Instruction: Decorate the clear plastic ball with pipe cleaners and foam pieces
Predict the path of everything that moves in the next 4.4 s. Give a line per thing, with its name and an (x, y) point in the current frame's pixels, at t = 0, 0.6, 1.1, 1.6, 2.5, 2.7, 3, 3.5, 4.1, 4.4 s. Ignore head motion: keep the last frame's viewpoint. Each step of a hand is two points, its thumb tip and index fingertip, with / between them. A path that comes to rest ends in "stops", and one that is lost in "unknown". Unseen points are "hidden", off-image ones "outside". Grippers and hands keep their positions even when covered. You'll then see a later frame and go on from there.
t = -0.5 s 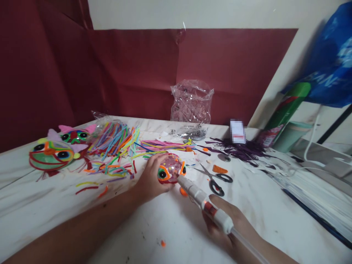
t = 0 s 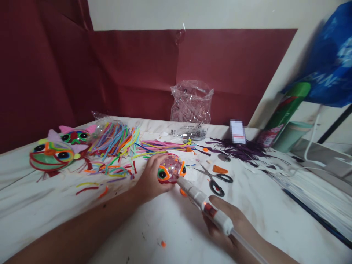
clear pinkish plastic ball with eyes and orange trim: (171, 169) (171, 169) (171, 170) (163, 164) (167, 166) (169, 169) (171, 172) stops
white hot glue gun: (205, 205) (204, 204) (217, 197) (232, 190) (241, 202) stops
round orange foam piece: (183, 192) (183, 192) (183, 192) (183, 192) (183, 189) (184, 183) (184, 182) (181, 182) stops
left hand: (171, 182)/(168, 157) (172, 182)/(169, 157) (171, 182)/(168, 157) (168, 173)/(159, 152) (169, 178)/(163, 154) (171, 182)/(165, 156) (172, 185)/(169, 159) (173, 188)/(173, 162) stops
right hand: (206, 213)/(208, 220) (204, 213)/(205, 218) (209, 204)/(208, 203) (245, 200)/(241, 196) (183, 192)/(182, 196) (182, 183)/(186, 191) (183, 179)/(187, 188) (179, 179)/(185, 186) (180, 180)/(186, 184) (182, 183)/(183, 184)

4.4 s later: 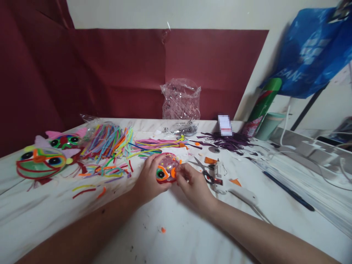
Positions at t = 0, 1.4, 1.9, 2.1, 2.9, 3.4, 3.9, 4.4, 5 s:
round orange foam piece: (174, 173) (168, 169) (171, 172) (171, 173) (165, 170) (167, 172) (166, 174) (157, 168) (163, 168)
left hand: (168, 180)/(167, 156) (167, 171)/(161, 154) (170, 179)/(165, 155) (171, 180)/(165, 156) (167, 179)/(161, 154) (169, 175)/(164, 155) (169, 176)/(163, 156) (161, 166)/(157, 152) (165, 174)/(159, 151)
right hand: (177, 175)/(177, 176) (178, 175)/(172, 170) (176, 175)/(172, 175) (175, 175)/(173, 178) (175, 176)/(180, 158) (172, 181)/(175, 159) (171, 183)/(175, 160) (187, 169)/(184, 156) (241, 195)/(236, 186)

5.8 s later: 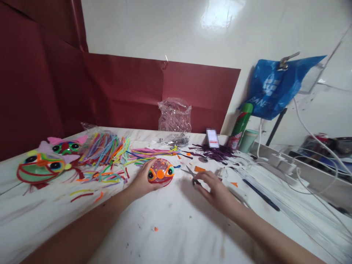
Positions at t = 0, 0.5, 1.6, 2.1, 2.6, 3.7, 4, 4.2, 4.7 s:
clear pinkish plastic ball with eyes and orange trim: (161, 172) (160, 171) (163, 171) (156, 167) (157, 170) (161, 170) stops
round orange foam piece: (161, 174) (161, 174) (163, 175) (156, 168) (158, 174) (163, 176) stops
left hand: (163, 184)/(157, 159) (161, 184)/(157, 160) (161, 181)/(159, 160) (160, 176)/(150, 155) (160, 179)/(151, 156) (161, 174)/(158, 160) stops
right hand: (199, 183)/(195, 180) (166, 177)/(163, 179) (169, 179)/(165, 178) (168, 183)/(166, 171) (171, 183)/(169, 171) (166, 177)/(171, 166) (168, 176)/(171, 166) (168, 178)/(166, 181) (168, 178)/(166, 181)

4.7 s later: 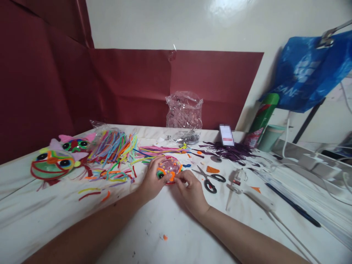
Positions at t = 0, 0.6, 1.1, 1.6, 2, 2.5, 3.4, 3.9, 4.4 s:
round orange foam piece: (172, 175) (171, 173) (171, 174) (171, 175) (170, 174) (177, 171) stops
left hand: (170, 173)/(166, 158) (168, 170)/(164, 157) (169, 186)/(162, 156) (153, 161)/(154, 162) (165, 171)/(158, 153) (176, 171)/(170, 155) (55, 179)/(60, 183) (111, 167)/(111, 163) (106, 162)/(110, 162)
right hand: (177, 178)/(175, 182) (177, 177)/(178, 173) (182, 176)/(183, 169) (184, 175)/(190, 184) (182, 174)/(184, 165) (178, 177)/(183, 163) (177, 196)/(173, 195) (169, 206)/(166, 206) (168, 203)/(166, 208)

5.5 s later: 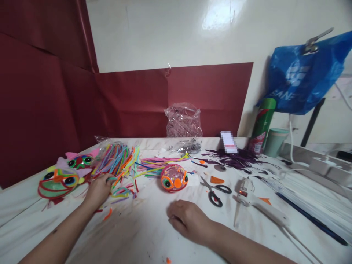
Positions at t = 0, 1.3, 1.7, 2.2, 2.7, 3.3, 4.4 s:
left hand: (112, 180)/(115, 179) (121, 176)/(120, 172) (165, 180)/(165, 169) (173, 181)/(170, 166) (172, 181)/(169, 167) (173, 188)/(170, 168) (173, 178)/(167, 167)
right hand: (173, 219)/(172, 224) (192, 184)/(191, 174) (180, 190)/(184, 170) (181, 189)/(182, 170) (180, 190)/(180, 171) (182, 187)/(182, 171) (180, 193)/(179, 173)

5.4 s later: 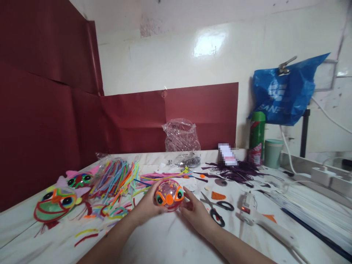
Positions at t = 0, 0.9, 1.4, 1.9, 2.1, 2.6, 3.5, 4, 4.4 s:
right hand: (181, 208)/(181, 187) (185, 201)/(188, 208) (185, 200)/(188, 205) (184, 205)/(188, 211) (184, 207)/(190, 217) (184, 208)/(190, 219) (182, 209)/(189, 219) (184, 208)/(184, 194) (182, 212)/(179, 199)

